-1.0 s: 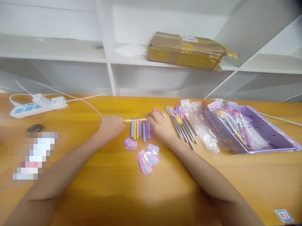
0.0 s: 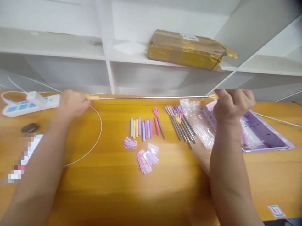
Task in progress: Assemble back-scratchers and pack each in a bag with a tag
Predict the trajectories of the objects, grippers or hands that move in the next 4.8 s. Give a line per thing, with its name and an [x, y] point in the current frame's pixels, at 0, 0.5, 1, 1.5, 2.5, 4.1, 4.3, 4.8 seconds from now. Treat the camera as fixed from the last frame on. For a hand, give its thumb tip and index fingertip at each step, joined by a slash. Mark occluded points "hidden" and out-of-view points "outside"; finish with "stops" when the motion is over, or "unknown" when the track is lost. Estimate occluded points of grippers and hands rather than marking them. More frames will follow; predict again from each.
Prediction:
yellow telescopic back-scratcher: [151, 97] [151, 96] [153, 95] [151, 94] [137, 117] [121, 103] [122, 102] [166, 136]
clear plastic bag: hidden hidden hidden hidden hidden hidden [204, 121] [162, 126]
left hand: [91, 100]/[89, 101] [83, 98]/[79, 100] [83, 100]/[82, 100] [78, 96]/[75, 98] [121, 121]/[120, 124] [118, 109]/[119, 112] [119, 109]/[120, 107] [161, 160]/[159, 159]
right hand: [220, 92]/[212, 95] [229, 97]/[224, 93] [227, 96]/[229, 88] [229, 96]/[225, 89] [152, 117]/[152, 113] [207, 125]/[210, 125] [213, 123]/[211, 124] [169, 146]/[170, 150]

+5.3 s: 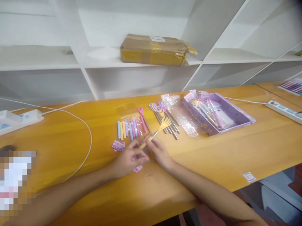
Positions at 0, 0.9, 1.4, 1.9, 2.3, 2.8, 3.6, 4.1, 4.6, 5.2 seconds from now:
yellow telescopic back-scratcher: [152, 137] [145, 142] [144, 143] [132, 137] [123, 131] [125, 132] [120, 130] [127, 134] [130, 138] [130, 137]
clear plastic bag: [134, 129] [100, 115] [108, 120] [98, 123] [89, 117] [92, 117] [118, 129] [125, 132] [126, 133] [127, 133]
left hand: [147, 158]/[145, 160] [118, 122]/[120, 126] [135, 139]/[134, 138] [132, 137]/[133, 137] [126, 129]/[128, 131] [130, 134]/[131, 134] [133, 137]/[134, 138] [139, 146]/[138, 146] [143, 160]/[140, 151] [144, 160]/[143, 153]
right hand: [150, 138]/[147, 141] [149, 146]/[141, 143] [147, 146]/[142, 134] [148, 145]/[143, 134] [148, 144]/[143, 144] [148, 144]/[147, 150] [146, 154]/[144, 147] [146, 150]/[145, 150] [144, 151]/[144, 151] [143, 154]/[149, 157]

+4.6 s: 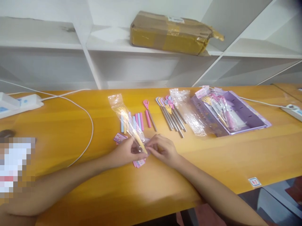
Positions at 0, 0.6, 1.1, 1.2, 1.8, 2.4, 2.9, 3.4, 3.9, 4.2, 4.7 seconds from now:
yellow telescopic back-scratcher: [134, 132] [133, 131] [135, 131] [136, 130] [127, 158] [132, 169] [134, 176] [134, 178] [134, 175] stops
clear plastic bag: [130, 126] [131, 127] [132, 126] [134, 126] [127, 156] [133, 172] [135, 177] [134, 179] [135, 175] stops
pink and lilac paper tag: [145, 141] [145, 141] [145, 141] [145, 141] [145, 141] [146, 139] [149, 134] [143, 120] [136, 127] stops
left hand: [146, 156]/[143, 146] [148, 156]/[146, 148] [147, 156]/[146, 151] [147, 155]/[146, 153] [128, 127]/[126, 128] [134, 130]/[133, 127] [135, 130]/[135, 134] [131, 128]/[133, 132] [130, 129]/[135, 129] [125, 127]/[135, 127] [125, 127]/[134, 128]
right hand: [148, 147]/[148, 147] [146, 150]/[152, 153] [147, 149]/[152, 157] [147, 148]/[151, 157] [133, 184]/[137, 182] [147, 143]/[148, 137] [154, 134]/[156, 135] [147, 123]/[148, 120] [143, 129]/[142, 129] [142, 128]/[143, 127] [143, 129]/[142, 126]

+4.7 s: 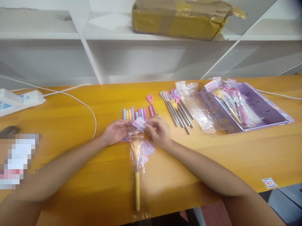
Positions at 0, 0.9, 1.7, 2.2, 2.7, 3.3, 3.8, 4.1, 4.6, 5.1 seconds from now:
pink and lilac paper tag: [139, 124] [136, 131] [135, 132] [135, 131] [132, 133] [130, 133] [129, 136] [133, 135] [137, 129] [136, 130]
left hand: [127, 123]/[137, 124] [126, 122]/[137, 125] [131, 126]/[136, 126] [133, 129]/[136, 126] [132, 127]/[136, 124] [130, 126]/[134, 122] [130, 128]/[135, 123] [129, 120]/[137, 119] [139, 133]/[141, 127] [138, 131]/[137, 129]
right hand: [145, 125]/[145, 122] [143, 128]/[139, 127] [143, 130]/[138, 128] [143, 130]/[138, 128] [142, 133]/[136, 131] [143, 132]/[134, 131] [136, 139]/[140, 122] [137, 134]/[139, 129] [145, 128]/[141, 128] [138, 133]/[140, 129]

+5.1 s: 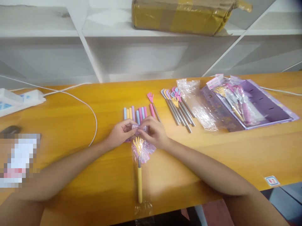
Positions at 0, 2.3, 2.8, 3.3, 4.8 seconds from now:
yellow telescopic back-scratcher: [139, 168] hidden [248, 101] stops
clear plastic bag: [140, 169] hidden [249, 97] stops
pink and lilac paper tag: [137, 129] hidden hidden [235, 74] [235, 74]
light blue handle grip: [125, 114] [125, 114] [125, 114] [125, 114] [116, 111]
left hand: [138, 130]/[137, 128] [126, 121]/[129, 131] [107, 109]/[110, 117] [123, 115]/[123, 111] [116, 111]/[119, 111]

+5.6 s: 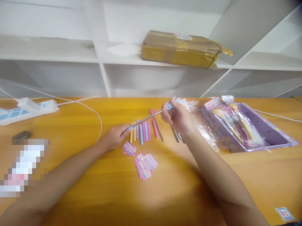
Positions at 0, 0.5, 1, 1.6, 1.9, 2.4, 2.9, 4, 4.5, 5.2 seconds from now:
light blue handle grip: [127, 129] [128, 128] [127, 127] [127, 127] [128, 128] [122, 134] [89, 109] [117, 118] [124, 129] [123, 126]
metal rod with blue claw: [158, 114] [156, 113] [156, 114] [156, 117] [156, 119] [156, 130] [157, 107] [159, 115] [160, 129] [151, 124]
left hand: [129, 130]/[132, 127] [128, 128]/[132, 126] [129, 127]/[132, 125] [129, 128]/[133, 125] [129, 128]/[133, 126] [124, 134]/[128, 133] [95, 112]/[105, 110] [114, 119]/[120, 116] [119, 128]/[127, 126] [123, 128]/[121, 130]
right hand: [171, 96]/[164, 110] [169, 98]/[162, 109] [175, 99]/[165, 112] [171, 106]/[164, 114] [169, 108]/[163, 118] [168, 124]/[168, 119] [184, 107]/[175, 91] [178, 116]/[172, 114] [176, 128]/[168, 131] [163, 127]/[163, 129]

